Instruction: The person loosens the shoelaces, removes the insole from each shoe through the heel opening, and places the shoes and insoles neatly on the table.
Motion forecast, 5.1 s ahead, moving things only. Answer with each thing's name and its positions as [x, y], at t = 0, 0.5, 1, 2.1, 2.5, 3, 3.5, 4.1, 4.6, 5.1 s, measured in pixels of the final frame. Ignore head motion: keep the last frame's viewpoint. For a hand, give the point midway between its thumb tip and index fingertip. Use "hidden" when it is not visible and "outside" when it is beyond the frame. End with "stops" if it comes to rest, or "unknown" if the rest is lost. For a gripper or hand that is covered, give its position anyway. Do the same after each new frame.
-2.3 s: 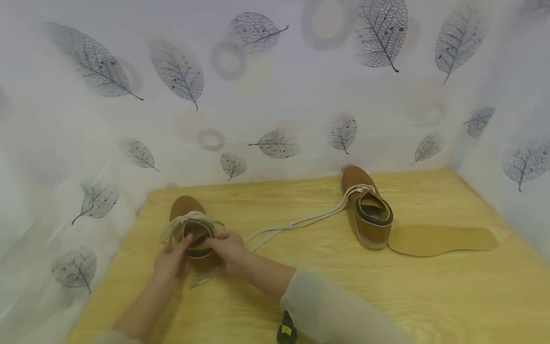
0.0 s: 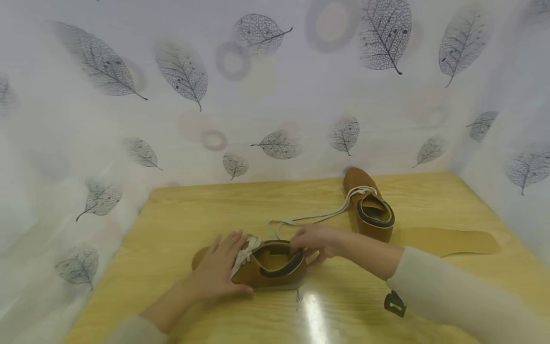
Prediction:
brown leather shoe: [252, 265] [267, 264] [287, 263] [310, 263] stops
cream shoelace: [247, 252] [265, 251] [286, 251] [304, 250] [292, 251] [288, 252] [289, 254] [288, 260] [290, 260] [295, 253]
left hand: [249, 263] [267, 262] [288, 261] [290, 250] [259, 252] [254, 262] [252, 258] [264, 295] [277, 295] [268, 239]
right hand: [290, 252] [308, 251] [334, 248] [356, 249] stops

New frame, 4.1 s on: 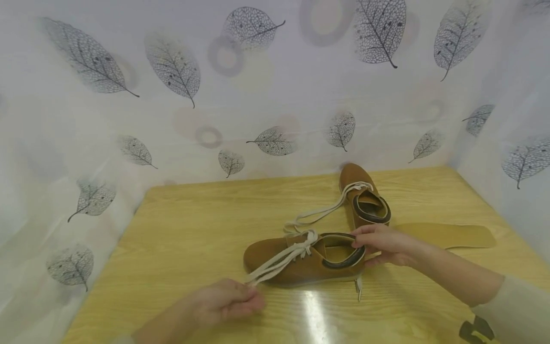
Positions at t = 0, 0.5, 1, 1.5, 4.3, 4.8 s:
brown leather shoe: [306, 259] [306, 259] [307, 259] [308, 260] [308, 263] [321, 263]
cream shoelace: [284, 257] [285, 257] [290, 249] [282, 244] hidden hidden
left hand: [260, 293] [272, 292] [263, 237] [248, 228] unknown
right hand: [351, 243] [352, 242] [352, 242] [352, 241] [357, 245] [368, 247]

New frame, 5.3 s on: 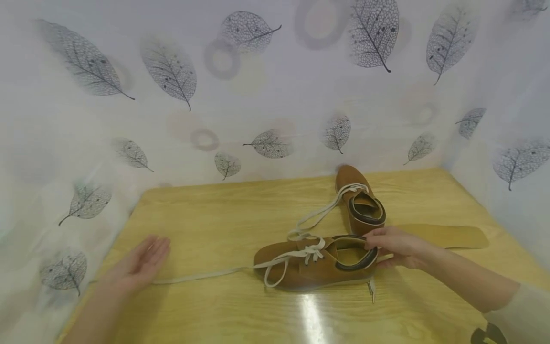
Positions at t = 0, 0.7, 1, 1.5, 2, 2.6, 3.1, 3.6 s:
cream shoelace: [244, 269] [244, 269] [244, 269] [244, 269] [278, 255] [289, 254] [294, 252] [290, 248]
left hand: [152, 235] [252, 224] [283, 226] [311, 236] [330, 244] [326, 220] [307, 208] [270, 195]

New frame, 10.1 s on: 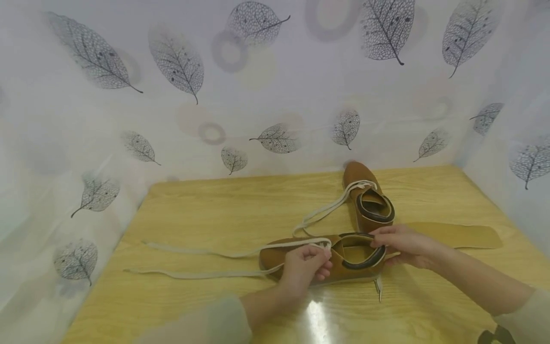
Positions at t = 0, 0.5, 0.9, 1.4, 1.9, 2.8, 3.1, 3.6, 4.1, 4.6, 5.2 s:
cream shoelace: [249, 260] [255, 257] [255, 256] [257, 256] [263, 251] [292, 232] [283, 231] [268, 234] [248, 240] [234, 246] [231, 252]
left hand: [331, 256] [330, 256] [329, 256] [328, 252] [317, 224] [280, 204] [250, 204] [211, 210] [167, 220] [127, 227] unknown

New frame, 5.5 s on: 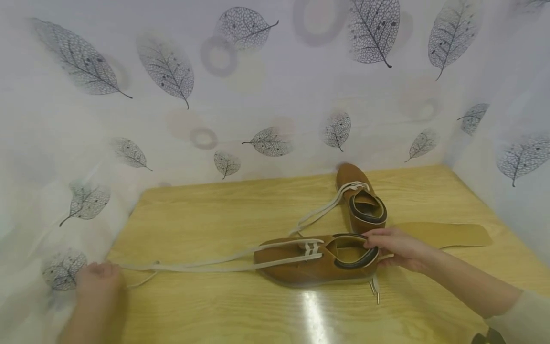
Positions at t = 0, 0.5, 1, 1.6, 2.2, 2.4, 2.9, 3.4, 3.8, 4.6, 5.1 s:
right hand: [364, 241] [363, 242] [363, 243] [363, 243] [362, 243] [363, 242] [363, 244] [352, 234] [349, 240] [351, 256] [338, 246]

